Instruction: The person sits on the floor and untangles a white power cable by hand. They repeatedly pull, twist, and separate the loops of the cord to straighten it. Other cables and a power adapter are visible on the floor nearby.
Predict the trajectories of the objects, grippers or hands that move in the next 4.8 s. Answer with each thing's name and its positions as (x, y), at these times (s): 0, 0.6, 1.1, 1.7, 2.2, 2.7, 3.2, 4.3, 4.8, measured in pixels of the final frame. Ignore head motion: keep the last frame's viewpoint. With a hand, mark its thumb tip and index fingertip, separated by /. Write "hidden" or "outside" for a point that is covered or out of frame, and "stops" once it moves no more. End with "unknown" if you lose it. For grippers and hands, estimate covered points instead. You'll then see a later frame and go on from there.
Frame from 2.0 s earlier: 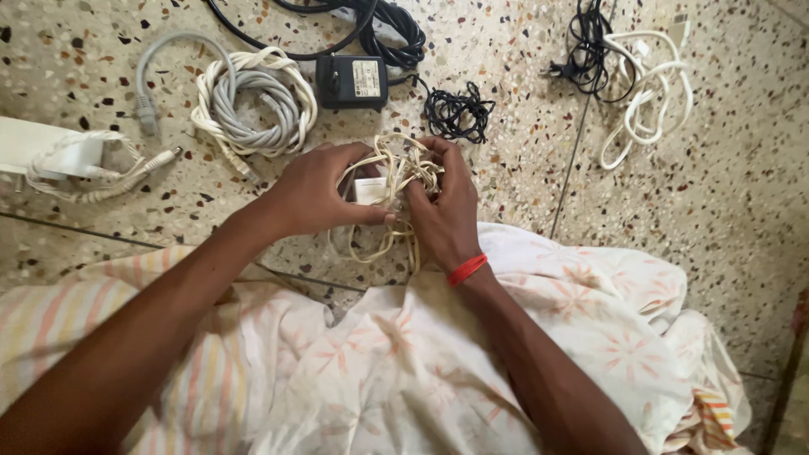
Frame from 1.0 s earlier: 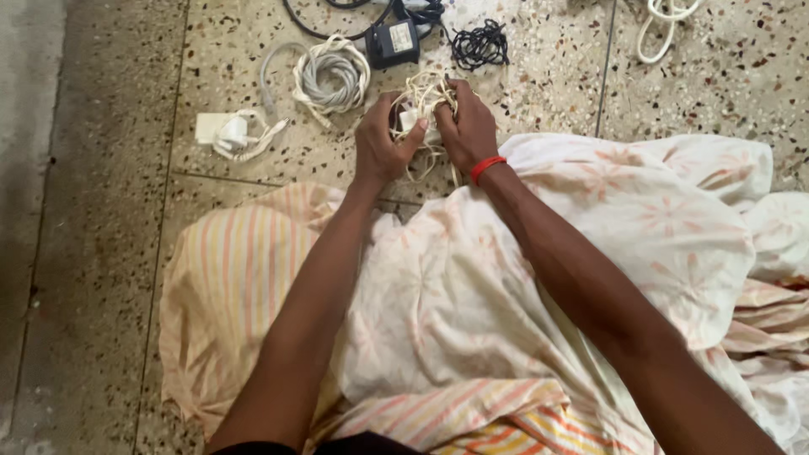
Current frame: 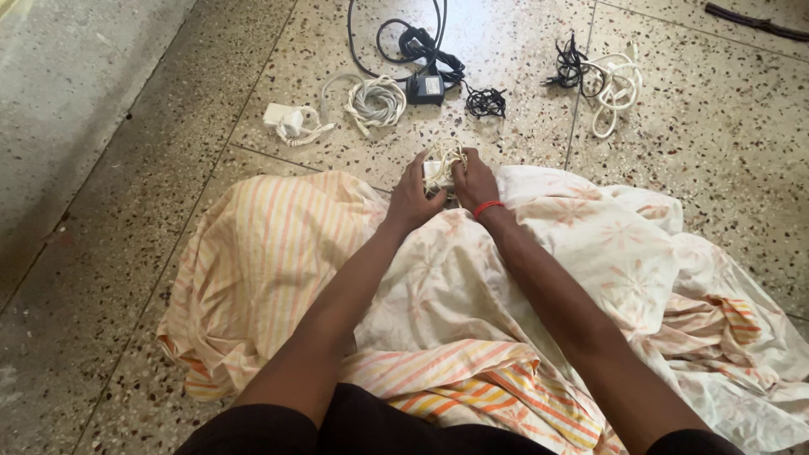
white charger with tangled cream cable: (441, 168) (434, 170) (425, 172) (425, 167) (413, 166) (410, 163) (411, 159) (387, 150) (394, 144)
left hand: (443, 190)/(422, 147) (438, 191)/(412, 146) (428, 198)/(400, 150) (412, 194)/(392, 145) (402, 188)/(382, 154) (392, 181)/(381, 160) (386, 161)/(377, 155) (332, 127)/(327, 110) (372, 159)/(363, 136)
right hand: (456, 161)/(463, 152) (450, 162)/(457, 149) (444, 179)/(454, 149) (440, 192)/(457, 149) (428, 200)/(441, 148) (429, 194)/(437, 142) (440, 170)/(434, 157) (440, 127)/(421, 136) (432, 173)/(437, 100)

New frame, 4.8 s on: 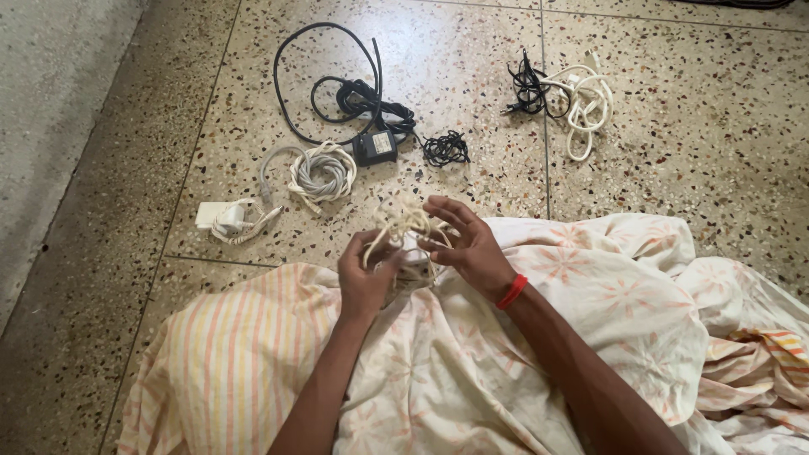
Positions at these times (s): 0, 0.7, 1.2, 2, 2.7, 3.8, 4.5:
left hand: (398, 256)/(388, 239) (370, 239)/(358, 234) (364, 245)/(356, 230) (373, 246)/(356, 237) (378, 246)/(378, 236) (404, 254)/(378, 225) (361, 238)/(363, 234)
right hand: (435, 256)/(431, 202) (451, 218)/(448, 216) (442, 235)/(433, 218) (428, 246)/(440, 217) (457, 214)/(447, 218) (430, 238)/(421, 228) (405, 257)/(413, 217)

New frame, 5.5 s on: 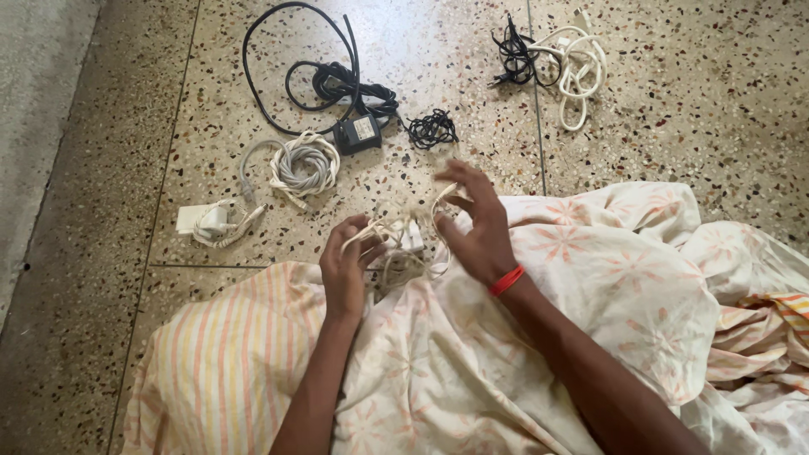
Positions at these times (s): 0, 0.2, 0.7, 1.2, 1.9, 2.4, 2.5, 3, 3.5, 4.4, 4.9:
white charger with tangled cream cable: (399, 238) (386, 247) (413, 243) (396, 245) (401, 236) (412, 226) (409, 232) (393, 240) (392, 237) (402, 230) (412, 234)
left hand: (352, 230)/(364, 219) (359, 232)/(376, 219) (400, 253)/(372, 215) (377, 240)/(371, 224) (383, 238)/(366, 220) (350, 227)/(364, 240) (380, 237)/(363, 216) (388, 249)/(381, 246) (346, 233)/(347, 229) (321, 228)/(336, 222) (342, 231)/(349, 228)
right hand: (441, 217)/(439, 178) (397, 261)/(391, 225) (431, 209)/(435, 203) (412, 249)/(412, 238) (413, 233)/(411, 221) (454, 196)/(453, 181) (435, 213)/(435, 197) (404, 251)/(407, 237) (415, 228)/(412, 213) (438, 210)/(436, 199) (460, 231)/(418, 186)

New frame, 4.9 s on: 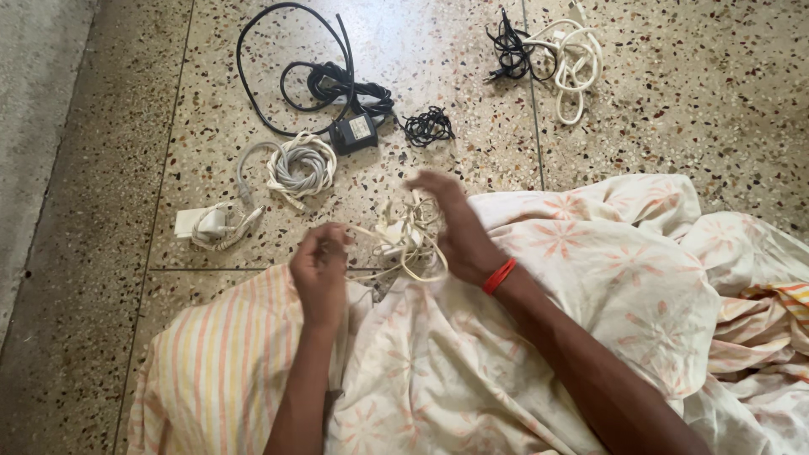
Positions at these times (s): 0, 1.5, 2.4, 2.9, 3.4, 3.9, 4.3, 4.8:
white charger with tangled cream cable: (407, 234) (387, 232) (378, 230) (382, 232) (398, 234) (399, 235) (393, 232) (387, 230)
left hand: (337, 233)/(345, 230) (295, 236)/(307, 232) (298, 236)/(310, 233) (312, 234)/(308, 228) (383, 232)/(388, 206) (363, 201)/(361, 209) (350, 202)/(353, 201) (363, 225)/(309, 210)
right hand: (455, 230)/(411, 186) (431, 206)/(428, 199) (393, 285)/(386, 261) (410, 250)/(418, 236) (424, 238)/(435, 230) (436, 232)/(436, 214) (471, 194)/(462, 184) (469, 180)/(463, 178)

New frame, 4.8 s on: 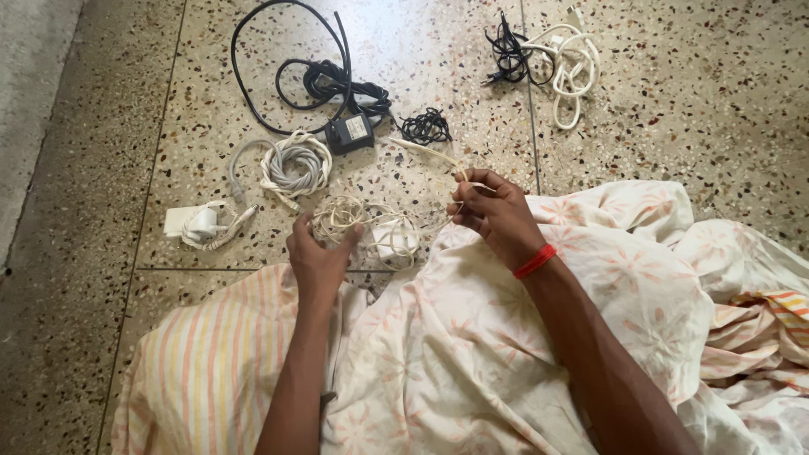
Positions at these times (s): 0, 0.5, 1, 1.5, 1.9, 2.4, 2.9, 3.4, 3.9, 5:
white charger with tangled cream cable: (383, 233) (380, 232) (381, 251) (394, 231) (397, 232) (400, 235) (392, 225) (396, 236) (389, 228) (400, 236)
left hand: (358, 227)/(303, 211) (334, 229)/(335, 207) (342, 254)/(354, 245) (393, 245)/(377, 212) (388, 247)/(370, 237) (383, 241)/(388, 219) (330, 228)/(319, 228) (376, 244)/(370, 227) (321, 232)/(317, 208) (255, 233)/(268, 230)
right hand: (466, 185)/(461, 182) (434, 204)/(434, 223) (403, 248)/(396, 237) (407, 251)/(401, 190) (425, 237)/(416, 201) (399, 248)/(413, 208) (430, 216)/(430, 206) (431, 216)/(426, 199) (436, 213)/(437, 200) (458, 205)/(462, 193)

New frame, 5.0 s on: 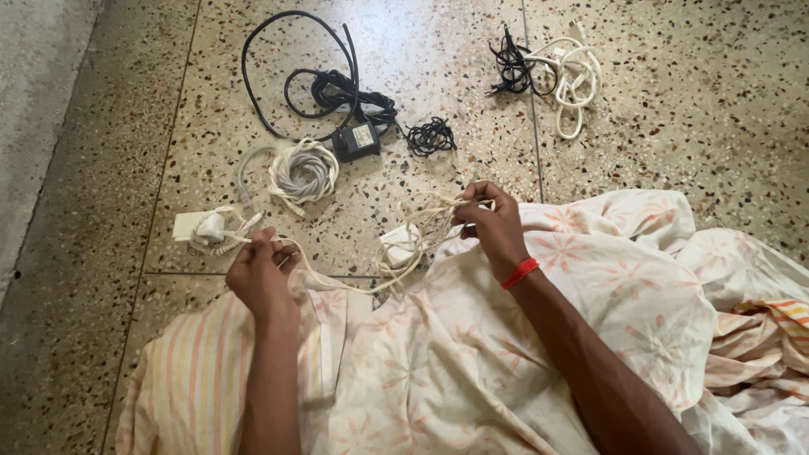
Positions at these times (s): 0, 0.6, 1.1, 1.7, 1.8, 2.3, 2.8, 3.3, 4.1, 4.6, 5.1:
white charger with tangled cream cable: (404, 240) (397, 241) (399, 240) (397, 245) (396, 243) (395, 259) (394, 246) (390, 249) (399, 251) (401, 248) (387, 252)
left hand: (260, 235)/(273, 233) (346, 236)/(338, 216) (350, 232)/(355, 221) (365, 241)/(361, 230) (353, 236)/(348, 223) (379, 252)/(387, 236) (358, 237)/(363, 233) (356, 234)/(362, 232) (372, 249)/(365, 232) (393, 258)/(393, 245) (353, 238)/(351, 232)
right hand: (462, 210)/(466, 199) (427, 233)/(434, 219) (430, 231)/(421, 204) (426, 225)/(424, 214) (424, 226)/(423, 219) (417, 246)/(417, 234) (410, 240)/(407, 220) (423, 220)/(424, 208) (439, 212)/(437, 201) (413, 246)/(407, 218) (413, 245)/(403, 233)

